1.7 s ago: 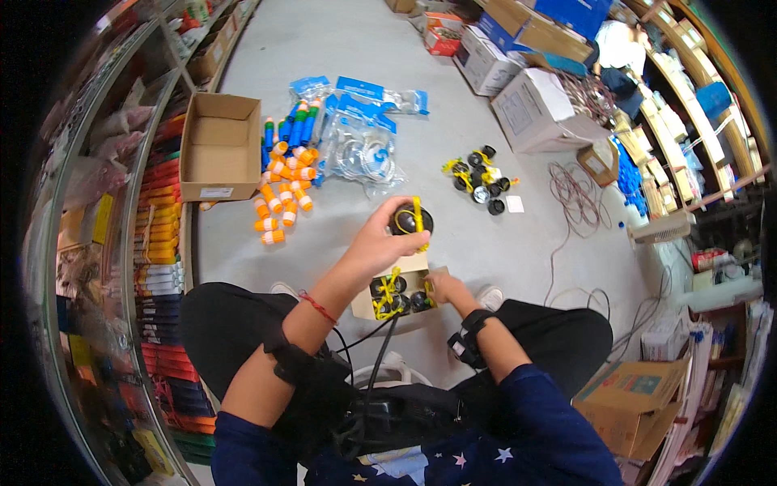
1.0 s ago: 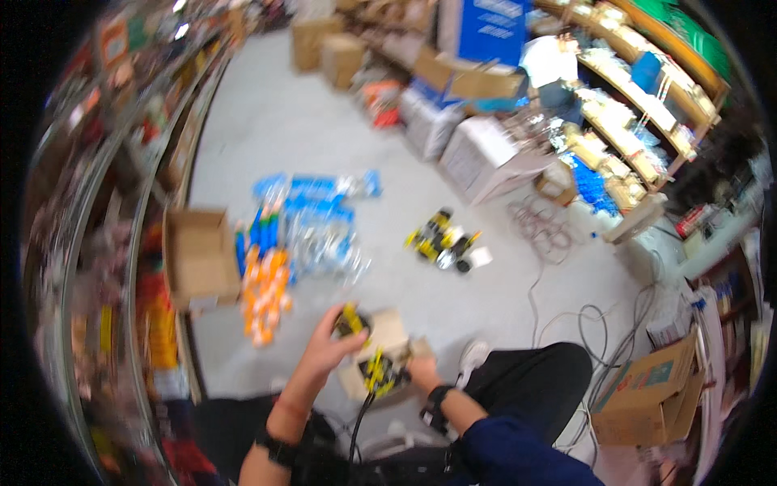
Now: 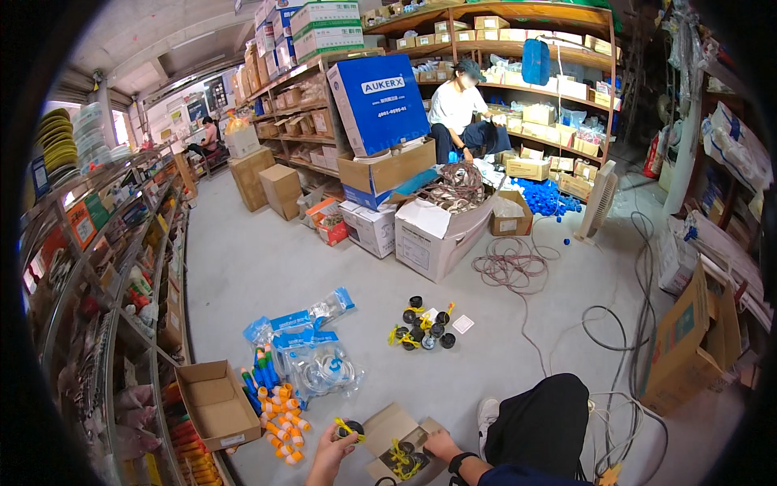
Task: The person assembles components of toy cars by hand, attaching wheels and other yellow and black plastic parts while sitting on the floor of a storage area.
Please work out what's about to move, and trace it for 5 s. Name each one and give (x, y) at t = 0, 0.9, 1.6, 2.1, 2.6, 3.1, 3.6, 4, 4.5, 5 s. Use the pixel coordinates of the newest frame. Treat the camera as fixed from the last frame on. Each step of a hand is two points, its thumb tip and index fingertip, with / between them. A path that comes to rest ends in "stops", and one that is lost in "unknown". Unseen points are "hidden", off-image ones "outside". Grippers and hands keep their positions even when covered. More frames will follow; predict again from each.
black round toy with yellow cord: (350, 431) (406, 438) (424, 443) (423, 440) (424, 442) (424, 442) hidden hidden hidden hidden
left hand: (356, 436)/(348, 421) (412, 445)/(402, 434) (425, 451)/(422, 437) (433, 445)/(424, 435) (429, 447)/(426, 439) (429, 445)/(427, 438) (425, 445)/(423, 440) (420, 445)/(422, 429) (383, 432)/(374, 420) (383, 470)/(380, 472)
right hand: (432, 445)/(432, 446) (441, 441)/(447, 442) (452, 455)/(459, 459) (441, 450)/(445, 448) (441, 457)/(435, 450) (440, 453)/(439, 448) (444, 459)/(442, 454) (445, 452)/(444, 448) (429, 459)/(425, 456) (428, 445)/(424, 433)

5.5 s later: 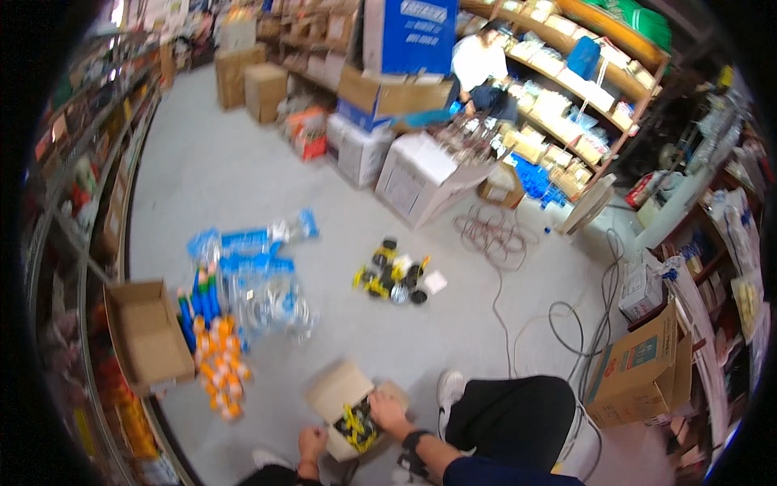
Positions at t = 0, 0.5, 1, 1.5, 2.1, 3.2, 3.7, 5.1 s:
left hand: (324, 431)/(321, 434) (326, 421)/(320, 426) (330, 423)/(325, 428) (332, 430)/(333, 431) (332, 432)/(331, 434) (338, 429)/(330, 424) (344, 422)/(322, 415) (362, 447)/(358, 447)
right hand: (373, 409)/(372, 397) (377, 409)/(375, 396) (390, 415)/(392, 410) (392, 409)/(394, 396) (382, 412)/(386, 391) (371, 413)/(358, 401) (405, 389)/(406, 389) (400, 407)/(404, 407)

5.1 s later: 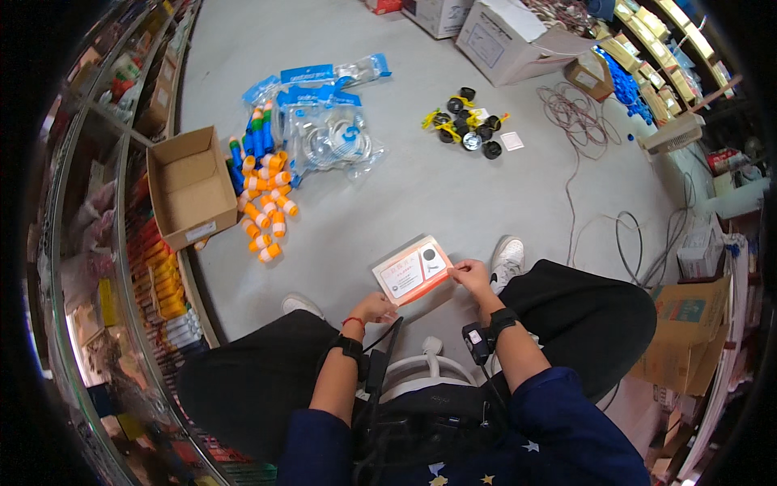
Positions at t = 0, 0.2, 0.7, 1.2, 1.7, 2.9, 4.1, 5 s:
black round toy with yellow cord: (471, 142) (471, 142) (471, 142) (471, 142) (471, 142) (471, 142) (468, 145) (529, 137)
black round toy with yellow and orange cord: (492, 149) (492, 149) (492, 149) (492, 149) (492, 149) (492, 149) (492, 149) (478, 172)
left hand: (398, 307)/(394, 307) (397, 305)/(395, 304) (408, 301)/(406, 301) (409, 303)/(406, 304) (399, 306)/(397, 306) (387, 274)/(387, 263) (363, 293)/(375, 264) (337, 218)/(325, 171)
right hand: (447, 270)/(451, 271) (451, 269)/(454, 269) (457, 269)/(459, 270) (460, 268)/(463, 269) (449, 274)/(452, 272) (457, 254)/(465, 250) (466, 158)/(480, 142) (525, 129)/(530, 117)

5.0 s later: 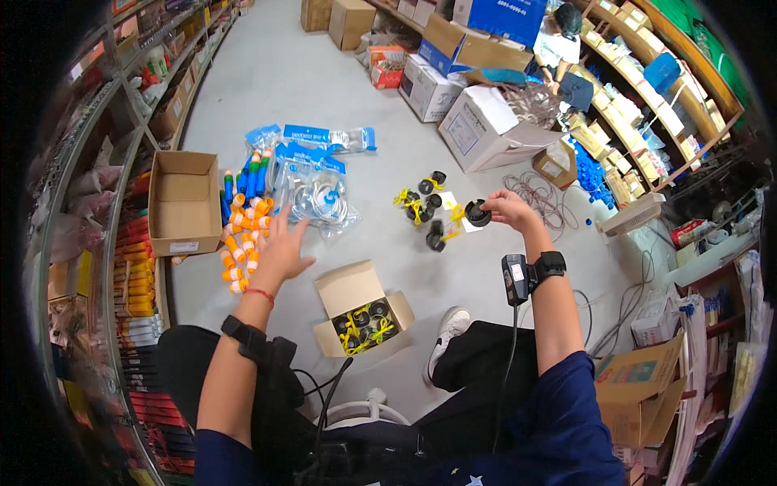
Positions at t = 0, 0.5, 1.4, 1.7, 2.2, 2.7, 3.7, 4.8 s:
black round toy with yellow cord: (478, 214) (444, 270) (457, 276) (462, 254) (434, 235) (487, 218) (491, 247) (533, 218)
black round toy with yellow cord: (437, 227) (400, 312) (369, 286) (358, 294) (362, 299) (365, 304) (365, 304) (342, 283)
left hand: (311, 261)/(309, 220) (373, 291)/(375, 255) (387, 239)/(391, 256) (385, 250)/(390, 265) (399, 303)/(398, 305) (386, 271)/(385, 278) (378, 271)/(387, 249) (341, 261)/(341, 241)
right hand: (480, 208)/(486, 199) (449, 248)/(447, 238) (451, 263)/(444, 257) (462, 235)/(450, 234) (442, 219)/(430, 219) (490, 201)/(476, 206) (491, 218)/(447, 226) (537, 203)/(511, 201)

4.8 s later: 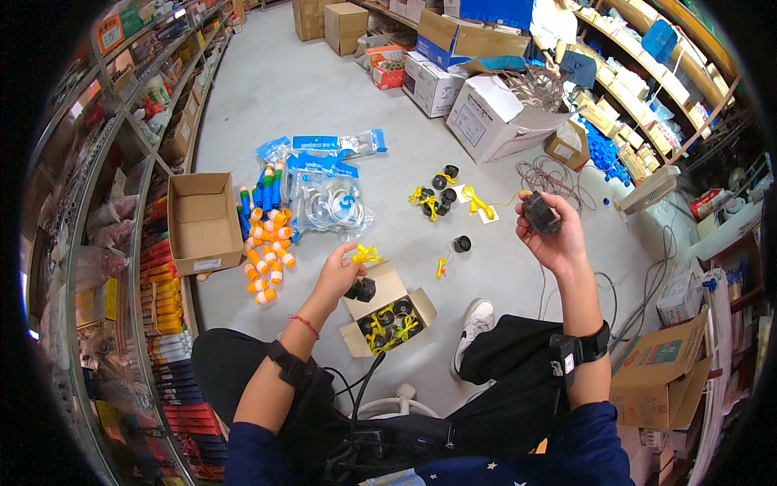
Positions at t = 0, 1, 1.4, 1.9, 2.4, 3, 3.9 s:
black round toy with yellow cord: (540, 214) (492, 224) (479, 230) (446, 256) (433, 253) (441, 253) (422, 273)
left hand: (358, 268)/(357, 248) (355, 303)/(354, 298) (364, 273)/(365, 273) (391, 267)/(414, 283) (410, 308)/(428, 299) (380, 253)/(391, 242) (396, 267)/(389, 256)
right hand: (546, 195)/(520, 195) (498, 201)/(480, 202) (480, 207)/(464, 208) (441, 230)/(422, 233) (427, 227)/(409, 232) (439, 227)/(423, 233) (414, 251)/(407, 256)

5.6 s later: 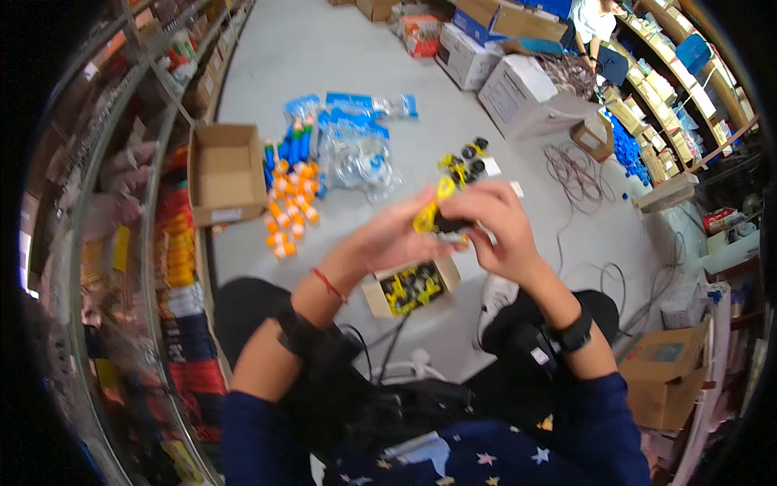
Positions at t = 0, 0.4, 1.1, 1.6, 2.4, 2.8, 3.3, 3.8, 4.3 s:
black round toy with yellow cord: (450, 216) (427, 221) (421, 288) (406, 314) (404, 315) (405, 308) (397, 301) (407, 295) (419, 288)
left hand: (426, 196)/(454, 210) (423, 209)/(430, 204) (384, 241)/(383, 235) (369, 235)/(384, 241) (366, 233)/(383, 241) unknown
right hand: (471, 230)/(451, 213) (440, 250)/(442, 200) (410, 295)/(410, 277) (405, 323)/(399, 302) (404, 323)/(400, 307) (401, 315)/(403, 301) (398, 302)/(400, 295) (405, 299)/(414, 288) (421, 292)/(417, 284)

